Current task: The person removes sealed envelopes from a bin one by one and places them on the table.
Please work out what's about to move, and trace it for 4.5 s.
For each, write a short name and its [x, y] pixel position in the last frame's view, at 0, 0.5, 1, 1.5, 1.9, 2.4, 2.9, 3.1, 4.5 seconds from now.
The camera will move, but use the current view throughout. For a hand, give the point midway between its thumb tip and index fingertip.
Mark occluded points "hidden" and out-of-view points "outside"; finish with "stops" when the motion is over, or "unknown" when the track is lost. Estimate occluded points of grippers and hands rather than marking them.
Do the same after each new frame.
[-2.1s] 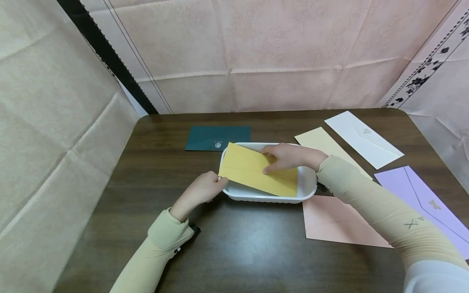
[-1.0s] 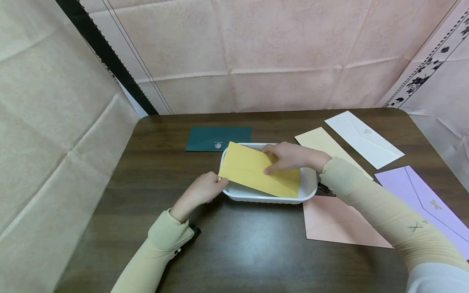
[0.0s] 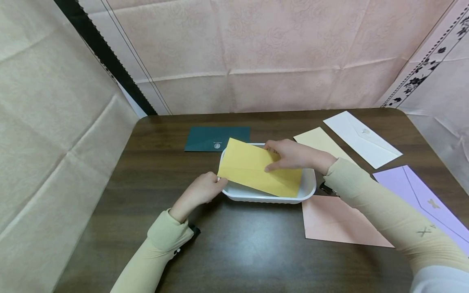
yellow envelope: [260, 168] [261, 167] [262, 167] [263, 167] [263, 165] [261, 159] [261, 156] [262, 156] [259, 199]
right hand: [263, 161] [264, 161] [263, 161] [264, 160] [264, 158] [262, 151] [262, 148] [264, 147] [262, 191]

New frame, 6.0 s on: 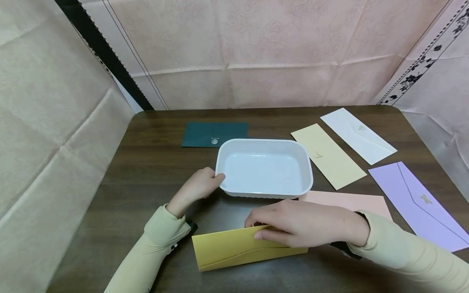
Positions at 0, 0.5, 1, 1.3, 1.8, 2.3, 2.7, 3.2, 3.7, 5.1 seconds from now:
yellow envelope: [251, 247] [250, 246] [250, 243] [250, 242] [251, 238] stops
right hand: [251, 237] [251, 237] [250, 235] [249, 234] [247, 230] [245, 226] [245, 221] [246, 218] [249, 215] [249, 216]

